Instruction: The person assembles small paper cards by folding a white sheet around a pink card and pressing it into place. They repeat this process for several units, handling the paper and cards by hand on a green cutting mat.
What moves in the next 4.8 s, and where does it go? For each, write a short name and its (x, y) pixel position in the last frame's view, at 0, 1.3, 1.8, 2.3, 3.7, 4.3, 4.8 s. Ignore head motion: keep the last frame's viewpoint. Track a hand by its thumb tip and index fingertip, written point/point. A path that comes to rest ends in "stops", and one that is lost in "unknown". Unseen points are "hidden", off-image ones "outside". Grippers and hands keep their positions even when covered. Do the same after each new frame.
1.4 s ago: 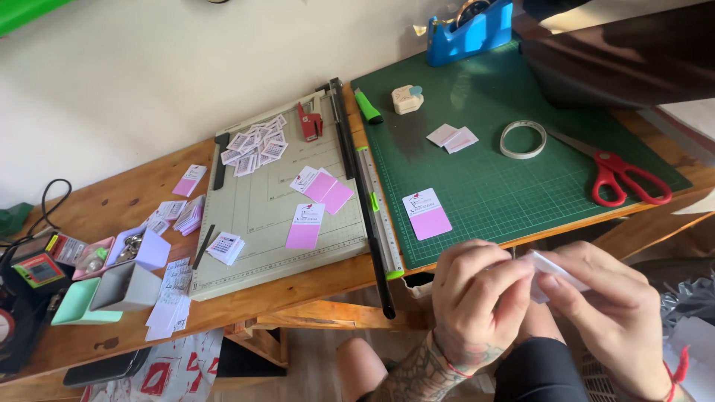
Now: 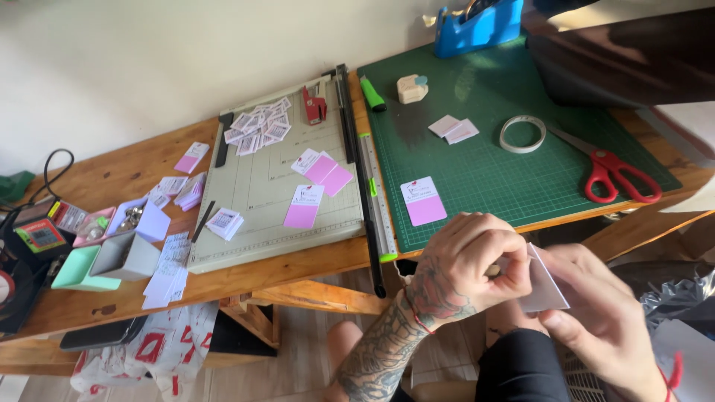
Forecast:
small white calendar pad: (543, 285) outside (677, 270) (650, 275) (454, 208) (441, 190) (438, 197)
left hand: (512, 242)/(513, 254) outside/(678, 390) (494, 259)/(509, 255) (406, 208)/(424, 195) (443, 237)/(435, 179) (407, 212)/(417, 212) (408, 215)/(414, 215)
right hand: (546, 316)/(532, 254) outside (695, 277)/(685, 241) (668, 274)/(659, 258) (469, 237)/(460, 207) (451, 209)/(444, 194) (447, 213)/(439, 200)

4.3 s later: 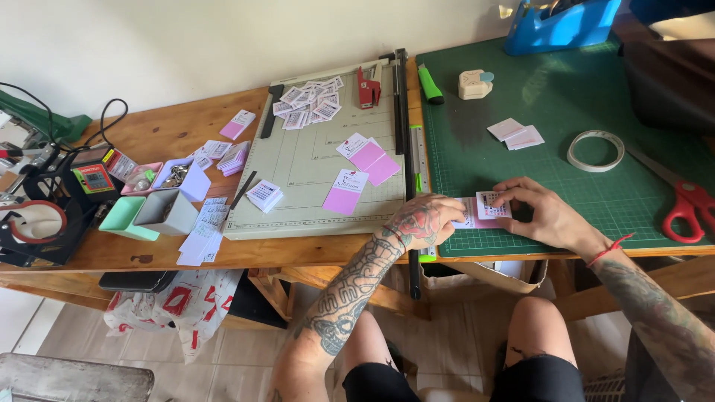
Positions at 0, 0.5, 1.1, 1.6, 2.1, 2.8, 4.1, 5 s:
left hand: (451, 222)/(461, 224) (452, 225)/(458, 226) (450, 227)/(458, 227) (450, 227)/(459, 225) (450, 229)/(469, 222) (450, 231)/(470, 220) (453, 232)/(465, 226) (462, 230)/(488, 215)
right hand: (501, 227)/(496, 209) (496, 231)/(489, 215) (495, 231)/(487, 215) (493, 231)/(487, 215) (493, 231)/(486, 216) (493, 230)/(485, 215) (517, 229)/(495, 223) (514, 227)/(493, 220)

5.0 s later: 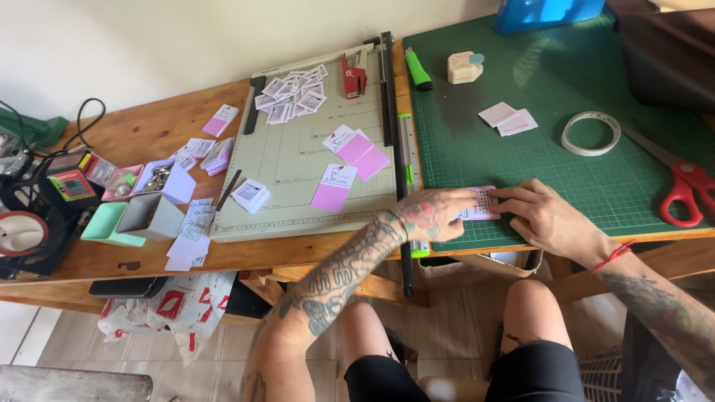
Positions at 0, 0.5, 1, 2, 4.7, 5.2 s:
small white calendar pad: (480, 203) (481, 205) (480, 204) (510, 201) outside hidden
pink and white card: (471, 204) (471, 206) (471, 205) (489, 187) outside hidden
left hand: (459, 222)/(485, 204) (445, 229)/(473, 219) (454, 225)/(471, 211) (482, 219)/(494, 208) unknown
right hand: (513, 215)/(491, 209) (511, 218)/(492, 211) (499, 228)/(487, 213) (500, 227)/(501, 230) unknown

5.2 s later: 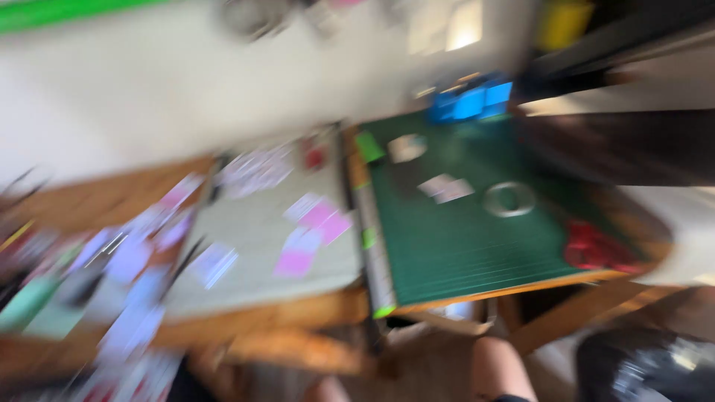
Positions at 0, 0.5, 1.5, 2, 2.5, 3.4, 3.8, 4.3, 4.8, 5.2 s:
small white calendar pad: (436, 184) (436, 184) (436, 184) (436, 184) (435, 186) (501, 251) (498, 274) (514, 306) (513, 317) (507, 319)
pink and white card: (298, 252) (298, 252) (298, 252) (298, 252) (298, 252) (406, 230) (418, 265) stops

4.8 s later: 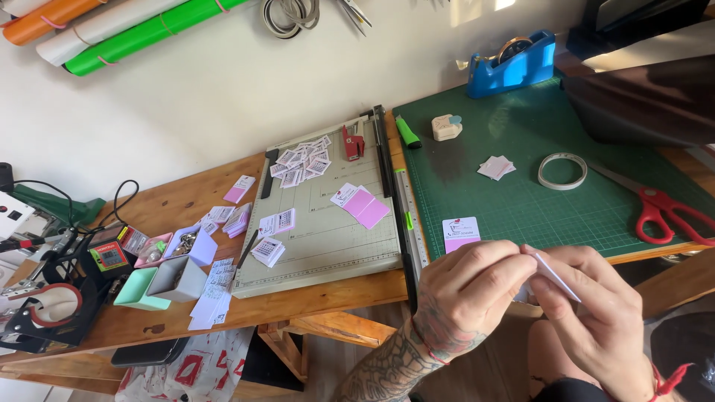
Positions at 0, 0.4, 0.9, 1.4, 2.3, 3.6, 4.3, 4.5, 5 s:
small white calendar pad: (552, 277) (547, 280) (551, 285) (564, 288) outside (578, 351) (632, 312) (614, 298) (516, 241)
pink and white card: (461, 236) (461, 236) (461, 236) (461, 236) (461, 236) (461, 236) (463, 242) (467, 238) (474, 244)
left hand: (523, 262)/(529, 257) (521, 263)/(526, 260) (526, 266)/(524, 264) (540, 268)/(542, 252) outside (582, 390)/(570, 297) (466, 250)/(467, 237) (454, 252)/(464, 238) (450, 253)/(458, 249)
right hand: (542, 283)/(529, 251) (543, 286)/(528, 255) (544, 293)/(532, 260) (558, 292)/(536, 278) outside (598, 383)/(598, 350) (648, 337)/(640, 310) (633, 319)/(623, 294) (531, 258)/(519, 236)

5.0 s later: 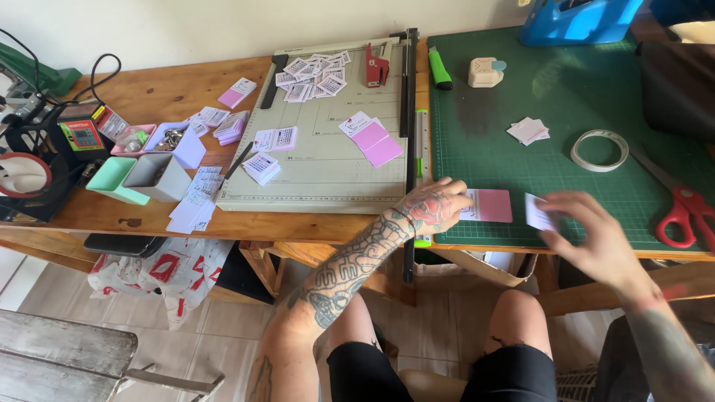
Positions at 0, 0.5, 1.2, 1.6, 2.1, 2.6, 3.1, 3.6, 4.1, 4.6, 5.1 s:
small white calendar pad: (540, 212) (496, 199) stops
left hand: (457, 210)/(466, 207) (457, 217)/(468, 208) (457, 218)/(462, 209) (457, 217)/(460, 210) (456, 217)/(459, 210) (456, 217)/(459, 210) (455, 217)/(478, 203) (453, 218)/(477, 208) (457, 217)/(471, 213) (464, 222)/(481, 207) (466, 230)/(480, 213)
right hand: (546, 232)/(540, 208) (502, 219)/(489, 199) (499, 221)/(490, 205) (499, 220)/(489, 205) (499, 220)/(490, 206) (498, 219)/(489, 206) (498, 220)/(490, 208) (498, 219)/(489, 209) (529, 207)/(503, 200) (521, 209)/(501, 205) (526, 207)/(503, 185)

